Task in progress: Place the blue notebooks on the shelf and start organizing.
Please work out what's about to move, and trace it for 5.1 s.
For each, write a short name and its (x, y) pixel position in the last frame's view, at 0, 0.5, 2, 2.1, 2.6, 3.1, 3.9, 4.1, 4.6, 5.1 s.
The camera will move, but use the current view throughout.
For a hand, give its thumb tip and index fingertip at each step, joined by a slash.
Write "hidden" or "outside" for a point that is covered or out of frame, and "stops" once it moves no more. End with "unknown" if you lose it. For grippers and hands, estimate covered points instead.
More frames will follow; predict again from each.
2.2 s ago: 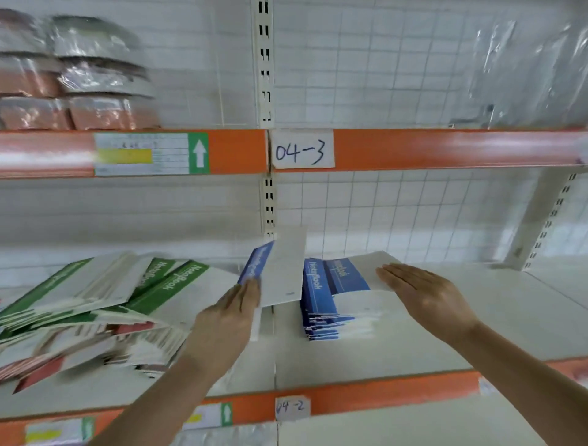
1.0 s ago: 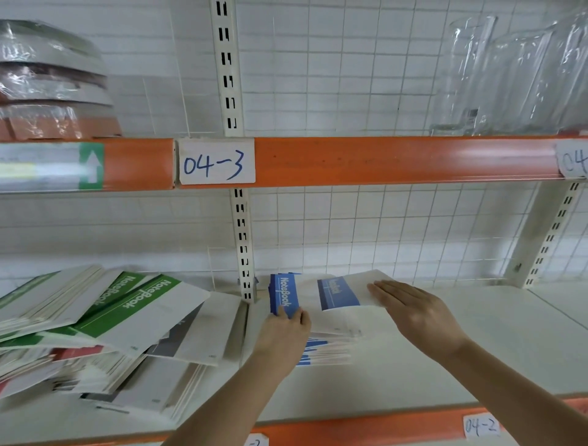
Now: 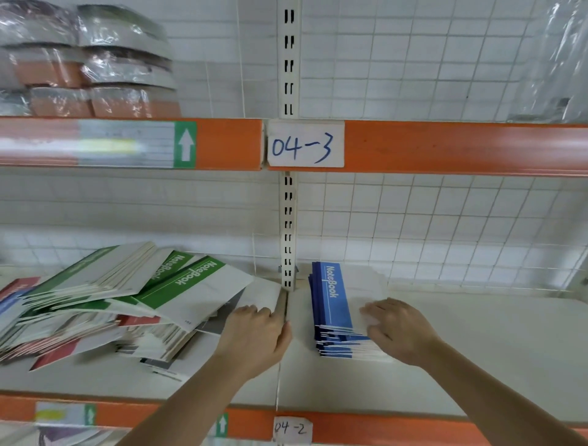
blue and white notebook: hidden outside outside outside outside outside outside (48, 270) (242, 270) (299, 273)
blue and white notebook: hidden hidden (6, 287) (6, 287) outside outside (7, 304) (87, 312) (310, 310) (351, 291)
left hand: (286, 321)/(267, 340) (179, 329)/(163, 341) outside outside outside outside outside outside (211, 291)/(225, 277) (282, 289)/(301, 276)
right hand: (371, 324)/(363, 312) (283, 310)/(292, 317) outside outside outside/(0, 331) outside (16, 311)/(30, 304) (118, 318)/(114, 308) (360, 323)/(338, 310) (376, 327)/(357, 307)

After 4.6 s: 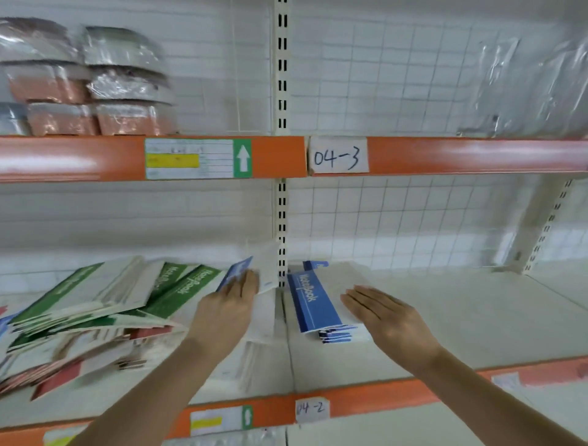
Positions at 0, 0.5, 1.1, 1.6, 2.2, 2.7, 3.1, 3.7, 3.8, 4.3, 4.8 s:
blue and white notebook: (250, 271) (300, 270) (344, 281) (341, 277) stops
blue and white notebook: (326, 296) (348, 280) hidden hidden hidden hidden hidden hidden hidden hidden hidden
left hand: (236, 290)/(247, 276) (299, 281)/(312, 268) (343, 310)/(354, 282) (381, 305)/(357, 291) (190, 318)/(175, 332) outside outside outside outside outside outside
right hand: (373, 299)/(349, 293) (373, 308)/(356, 293) (414, 305)/(398, 300) (413, 301)/(399, 297) (299, 305)/(288, 290) (113, 330)/(115, 315) outside outside outside outside outside

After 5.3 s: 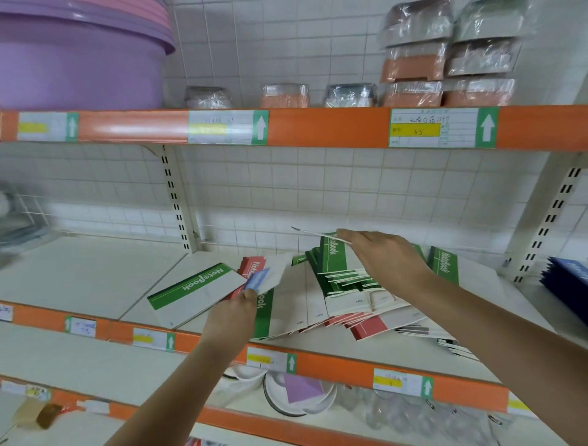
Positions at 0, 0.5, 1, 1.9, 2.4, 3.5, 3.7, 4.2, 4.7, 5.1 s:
blue and white notebook: (322, 235) (379, 247) (537, 259) outside outside hidden hidden hidden hidden hidden
blue and white notebook: (265, 278) (295, 259) (415, 239) outside outside hidden hidden hidden hidden hidden
stack of blue and white notebooks: (567, 285) (567, 285) (567, 285) (567, 285) (567, 285) outside outside (578, 314) (578, 314) (584, 309)
left hand: (245, 302)/(251, 286) (243, 305)/(257, 284) (346, 263)/(370, 250) outside outside outside/(580, 279) outside outside outside/(563, 274) outside/(582, 303)
right hand: (380, 268)/(347, 239) (436, 281)/(406, 250) outside/(576, 265) outside outside outside outside outside outside outside

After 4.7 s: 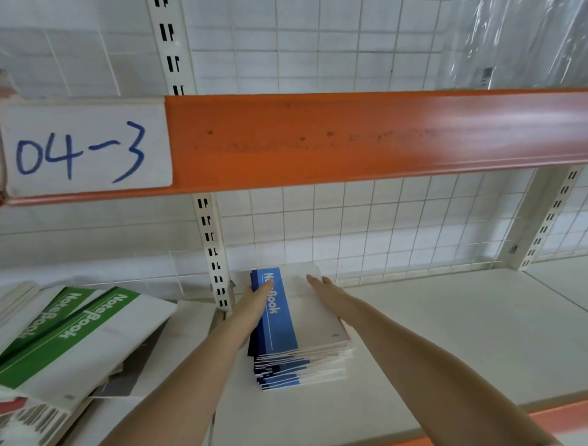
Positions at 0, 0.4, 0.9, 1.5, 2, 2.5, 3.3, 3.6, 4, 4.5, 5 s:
left hand: (275, 276)/(266, 287) (268, 307)/(267, 320) (297, 353)/(278, 332) (275, 395)/(269, 354) (279, 381)/(271, 354) (294, 387)/(277, 338) (267, 268)/(274, 293) (269, 283)/(275, 302) (272, 327)/(268, 332) (272, 333)/(271, 337) (261, 280)/(264, 289)
right hand: (307, 270)/(316, 279) (323, 291)/(327, 321) (297, 337)/(317, 328) (327, 386)/(334, 348) (330, 380)/(335, 342) (328, 381)/(332, 327) (305, 282)/(317, 293) (312, 289)/(313, 306) (326, 309)/(326, 321) (326, 317)/(324, 339) (316, 277)/(318, 284)

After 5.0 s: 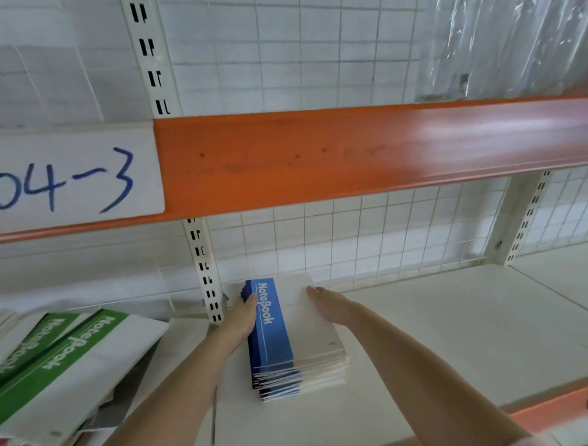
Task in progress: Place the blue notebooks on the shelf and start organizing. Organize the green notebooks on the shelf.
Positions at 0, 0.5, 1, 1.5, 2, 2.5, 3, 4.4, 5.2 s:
left hand: (255, 291)/(259, 300) (256, 292)/(263, 299) (300, 420)/(273, 345) (275, 400)/(266, 356) (280, 399)/(265, 348) (274, 410)/(260, 341) (265, 406)/(265, 337) outside/(5, 397) outside
right hand: (311, 285)/(313, 291) (305, 288)/(309, 292) (325, 402)/(329, 351) (331, 387)/(336, 346) (332, 384)/(336, 339) (338, 387)/(334, 336) (339, 382)/(332, 341) (161, 403)/(163, 338) outside

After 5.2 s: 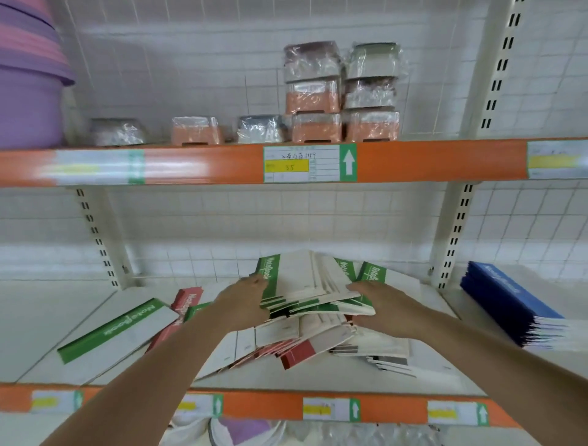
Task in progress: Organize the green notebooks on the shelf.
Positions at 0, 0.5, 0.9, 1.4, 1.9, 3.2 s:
green and white notebook: (285, 274) (283, 279) (248, 270) (284, 263) (377, 263) outside
green and white notebook: hidden (318, 275) (287, 277) (329, 279) (486, 303) outside
left hand: (267, 308)/(270, 274) (266, 306)/(273, 296) (224, 279)/(228, 275) (234, 302)/(259, 283) (371, 283)/(387, 274) outside
right hand: (349, 317)/(344, 281) (325, 298)/(323, 271) (303, 293)/(292, 274) (362, 293)/(334, 277) (531, 330)/(494, 297) outside

